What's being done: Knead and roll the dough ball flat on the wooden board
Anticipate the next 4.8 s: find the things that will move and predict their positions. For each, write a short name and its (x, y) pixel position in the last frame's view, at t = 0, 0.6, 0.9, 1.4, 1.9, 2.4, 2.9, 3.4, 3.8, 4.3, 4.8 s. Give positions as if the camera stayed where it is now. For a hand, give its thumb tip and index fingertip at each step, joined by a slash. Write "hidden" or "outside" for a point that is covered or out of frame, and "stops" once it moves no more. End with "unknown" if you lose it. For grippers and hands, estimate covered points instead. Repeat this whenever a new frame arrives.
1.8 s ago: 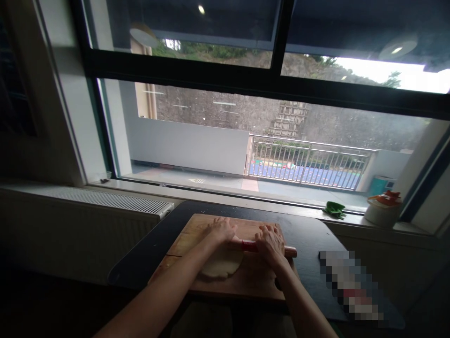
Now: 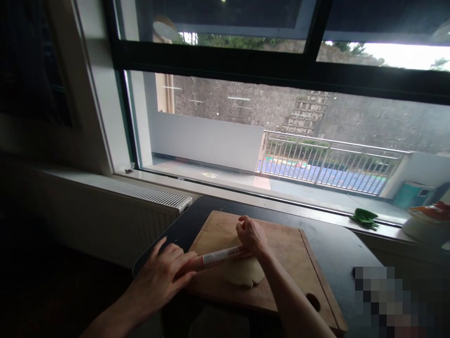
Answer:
wooden rolling pin with red label: (214, 257) (210, 259) (217, 264) (217, 257) (217, 241) (212, 236) stops
left hand: (191, 272)/(201, 259) (198, 272)/(205, 261) (201, 282)/(210, 263) (202, 278)/(209, 258) (200, 260)/(203, 252) (199, 257)/(201, 249) (200, 257)/(202, 247) (202, 256)/(203, 248) stops
right hand: (240, 225)/(240, 221) (233, 223)/(233, 217) (241, 232)/(239, 225) (237, 215)/(236, 212) (246, 231)/(243, 235) (242, 227)/(244, 235) (240, 224)/(243, 234) unknown

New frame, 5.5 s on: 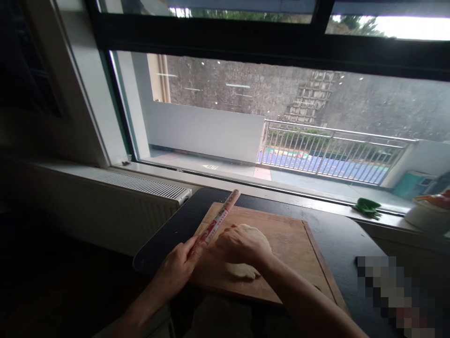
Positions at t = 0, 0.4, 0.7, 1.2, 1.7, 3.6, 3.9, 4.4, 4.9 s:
wooden rolling pin with red label: (213, 227) (213, 227) (213, 227) (216, 227) (215, 226) (231, 222) stops
flat round of pale dough: (246, 256) (246, 250) (246, 251) (246, 250) (245, 250) hidden (252, 246) stops
left hand: (203, 246)/(205, 238) (204, 246)/(205, 238) (204, 246)/(205, 238) (205, 247)/(206, 240) (206, 246)/(205, 238) (231, 227)/(228, 226) (230, 224)/(227, 225) stops
right hand: (211, 249)/(224, 254) (259, 220)/(262, 229) (256, 222)/(259, 229) (255, 223)/(257, 228) (251, 221)/(256, 230) unknown

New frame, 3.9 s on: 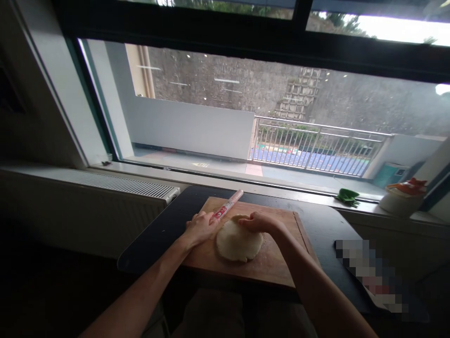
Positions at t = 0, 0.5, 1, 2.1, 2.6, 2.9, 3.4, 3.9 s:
right hand: (239, 221)/(249, 226) (244, 221)/(250, 226) (241, 220)/(248, 227) (244, 232)/(243, 232) (244, 240)/(241, 234) (249, 243)/(248, 238) (250, 246)/(248, 239) (268, 251)/(264, 240)

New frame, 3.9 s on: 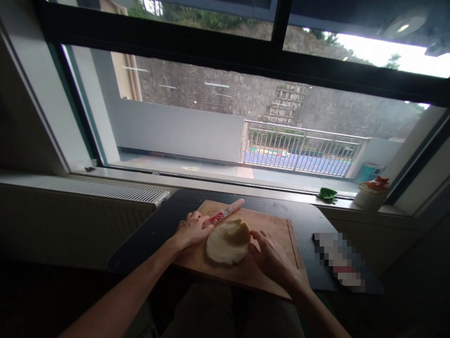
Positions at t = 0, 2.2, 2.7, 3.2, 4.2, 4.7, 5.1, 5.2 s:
wooden rolling pin with red label: (210, 222) hidden (206, 210) stops
flat round of pale dough: (228, 242) (226, 222) (237, 225) (241, 233) (240, 238) stops
right hand: (252, 245)/(248, 236) (232, 212)/(231, 213) (248, 214)/(243, 218) (250, 211)/(246, 210) (246, 214)/(243, 216) (246, 215)/(241, 215) (250, 213)/(245, 209) (252, 212)/(248, 209)

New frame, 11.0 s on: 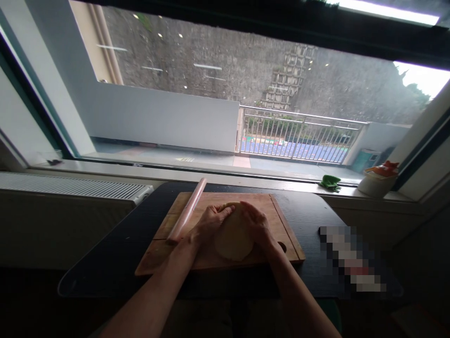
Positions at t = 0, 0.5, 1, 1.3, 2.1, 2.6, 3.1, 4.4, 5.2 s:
flat round of pale dough: (234, 233) (236, 221) (238, 229) (237, 234) (238, 238) (237, 231) (236, 224) stops
left hand: (234, 211)/(238, 213) (225, 203)/(233, 202) (234, 210)/(238, 215) (234, 211)/(237, 217) (235, 211)/(236, 217) (235, 211)/(238, 216) (231, 205)/(234, 207) (238, 206)/(240, 212) (234, 206)/(236, 209)

